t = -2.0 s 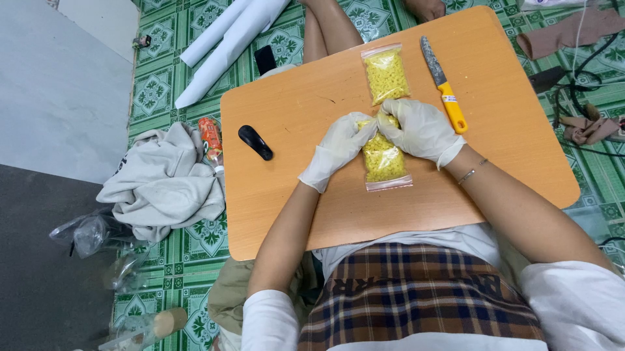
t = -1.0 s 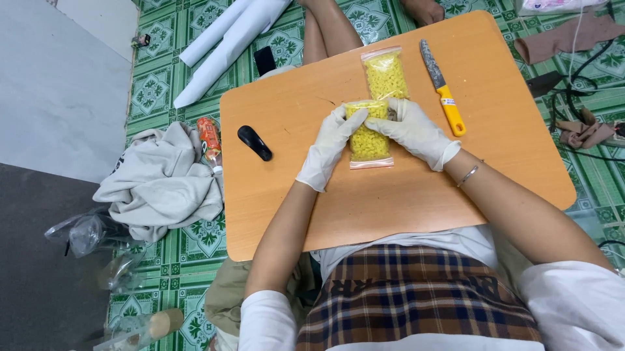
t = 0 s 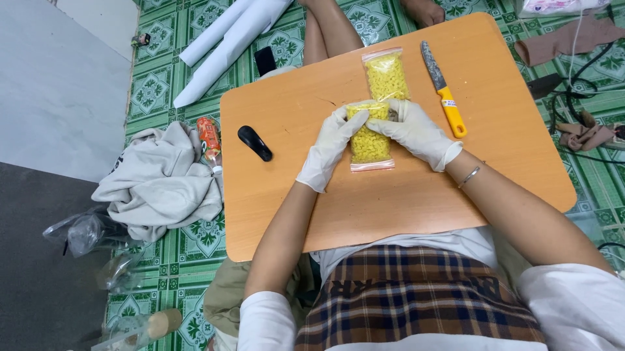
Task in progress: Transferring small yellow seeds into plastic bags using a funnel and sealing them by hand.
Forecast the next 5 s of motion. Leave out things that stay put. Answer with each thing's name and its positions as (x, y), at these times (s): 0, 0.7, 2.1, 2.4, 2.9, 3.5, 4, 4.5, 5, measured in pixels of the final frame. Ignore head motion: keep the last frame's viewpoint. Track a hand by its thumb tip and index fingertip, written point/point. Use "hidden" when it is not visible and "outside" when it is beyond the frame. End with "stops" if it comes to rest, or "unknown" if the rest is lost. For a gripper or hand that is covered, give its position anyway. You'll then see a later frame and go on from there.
clear zip bag of yellow seeds: (370, 136) (373, 117) (382, 135) (381, 136) (381, 134) (381, 134) (378, 136) (300, 173) (321, 143)
left hand: (368, 112)/(366, 101) (388, 141)/(378, 112) (379, 146)/(375, 133) (379, 147)/(375, 130) (381, 147)/(377, 127) (382, 146)/(377, 131) (380, 149)/(372, 133) (312, 185)/(302, 174) (336, 160)/(326, 152)
right hand: (363, 132)/(367, 110) (372, 124)/(380, 98) (364, 154)/(361, 111) (366, 154)/(363, 109) (366, 154)/(362, 111) (366, 156)/(362, 111) (359, 153)/(357, 111) (294, 187)/(285, 153) (311, 143)/(307, 127)

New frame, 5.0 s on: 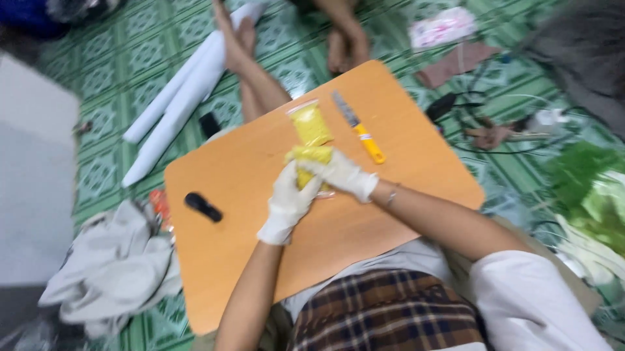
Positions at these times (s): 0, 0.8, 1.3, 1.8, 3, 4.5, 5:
clear zip bag of yellow seeds: (310, 167) (351, 151) (379, 122) (371, 116) (360, 132) (360, 132) (367, 127)
left hand: (325, 183)/(315, 175) (360, 166)/(345, 155) (369, 154)/(364, 136) (358, 139)/(363, 148) (342, 136)/(327, 104) (362, 143)/(360, 133) (369, 143)/(366, 130)
right hand: (299, 168)/(296, 152) (342, 146)/(336, 129) (406, 92)/(369, 91) (409, 92)/(369, 83) (353, 137)/(355, 122) (352, 120)/(350, 132) (367, 113)/(354, 113)

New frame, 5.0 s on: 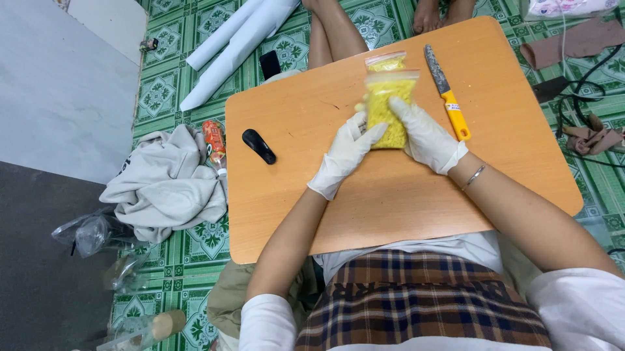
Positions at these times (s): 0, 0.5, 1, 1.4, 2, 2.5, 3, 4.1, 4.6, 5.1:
clear zip bag of yellow seeds: (389, 111) (389, 111) (377, 129) (376, 156) (373, 155) (384, 139) (385, 136) (386, 136) (387, 133) (385, 130)
left hand: (391, 128)/(388, 114) (392, 137)/(389, 125) (366, 119)/(374, 120) (377, 128)/(380, 140) (377, 129)/(377, 130) (379, 136)/(375, 136) (397, 156)/(378, 150) (388, 142)/(379, 146) (391, 144)/(385, 143) (395, 147)/(382, 140)
right hand: (391, 95)/(376, 96) (391, 97)/(380, 94) (392, 95)/(393, 93) (384, 111)/(379, 121) (379, 119)/(385, 131) (393, 114)/(398, 140) (396, 114)/(396, 148) (390, 123)/(397, 141) (390, 118)/(405, 143) (390, 121)/(399, 135)

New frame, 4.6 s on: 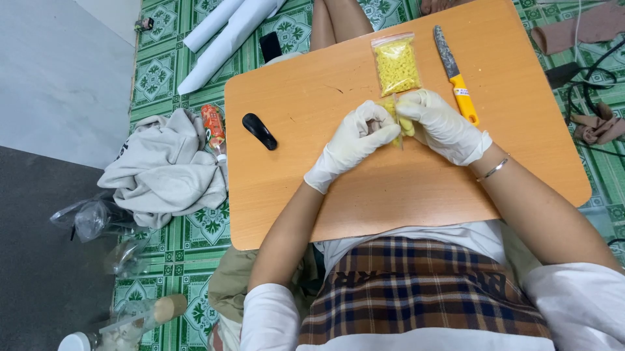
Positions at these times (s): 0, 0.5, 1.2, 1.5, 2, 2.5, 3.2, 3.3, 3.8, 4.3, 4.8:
clear zip bag of yellow seeds: (393, 119) (390, 115) (378, 114) (381, 114) (386, 113) (391, 111) (399, 117) (397, 122) (394, 118) (389, 115) (386, 115)
left hand: (396, 131)/(389, 130) (400, 134)/(387, 126) (392, 132)/(379, 147) (384, 130)/(372, 147) (385, 125)/(373, 145) (382, 126)/(371, 148) (420, 156)/(386, 89) (418, 156)/(388, 84) (417, 146)/(387, 87) (406, 136)/(391, 86) (400, 132)/(388, 85)
right hand: (396, 103)/(410, 130) (395, 106)/(405, 122) (388, 122)/(403, 128) (385, 121)/(401, 130) (387, 116)/(411, 133) (385, 116)/(409, 133) (404, 91)/(415, 113) (403, 97)/(414, 109) (399, 102)/(410, 97) (391, 111)/(400, 110) (398, 114)/(401, 111)

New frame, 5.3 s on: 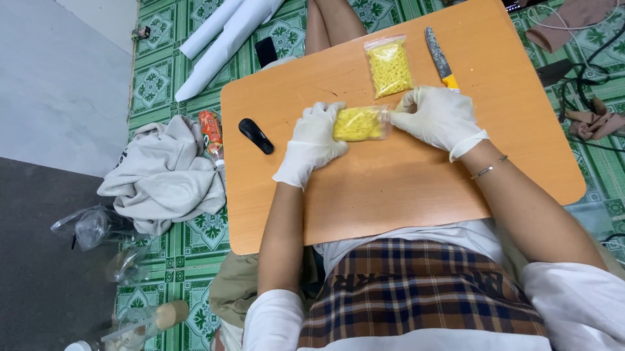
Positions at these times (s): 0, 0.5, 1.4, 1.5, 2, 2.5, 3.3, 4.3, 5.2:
clear zip bag of yellow seeds: (359, 124) (353, 104) (388, 96) (389, 97) (384, 114) (389, 112) (376, 107) stops
left hand: (344, 146)/(343, 107) (335, 117)/(347, 74) (364, 108)/(358, 117) (374, 120)/(368, 103) (390, 150)/(384, 118) (393, 144)/(384, 116) (396, 127)/(376, 94) (362, 102)/(364, 84) (351, 98)/(356, 89)
right hand: (397, 119)/(402, 121) (364, 142)/(373, 82) (371, 112)/(395, 77) (372, 111)/(397, 77) (366, 131)/(389, 84) (371, 129)/(407, 63) (387, 96)/(389, 82) (388, 89)/(389, 76) (384, 89)/(390, 78)

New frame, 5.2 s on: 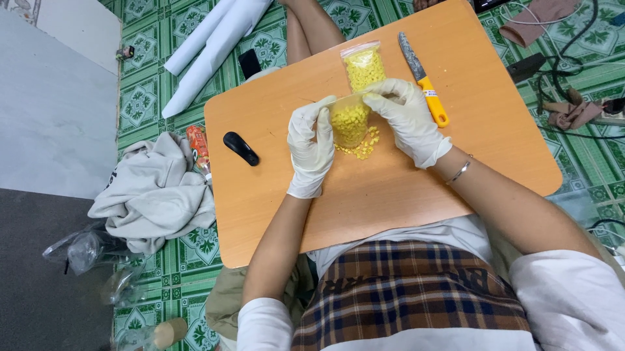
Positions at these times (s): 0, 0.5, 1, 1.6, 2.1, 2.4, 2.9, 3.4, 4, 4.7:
left hand: (327, 111)/(331, 101) (323, 110)/(328, 100) (323, 110)/(329, 99) (323, 111)/(328, 101) (324, 110)/(327, 100) (322, 111)/(328, 100) (330, 113)/(325, 102) (330, 111)/(329, 99) (339, 108)/(337, 98) (340, 118)/(332, 105)
right hand: (358, 100)/(364, 89) (357, 103)/(365, 91) (357, 103)/(366, 90) (356, 102)/(366, 90) (357, 102)/(365, 91) (357, 101)/(366, 90) (371, 91)/(376, 82) (373, 96)/(372, 82) (366, 100)/(375, 92) (368, 103)/(367, 94)

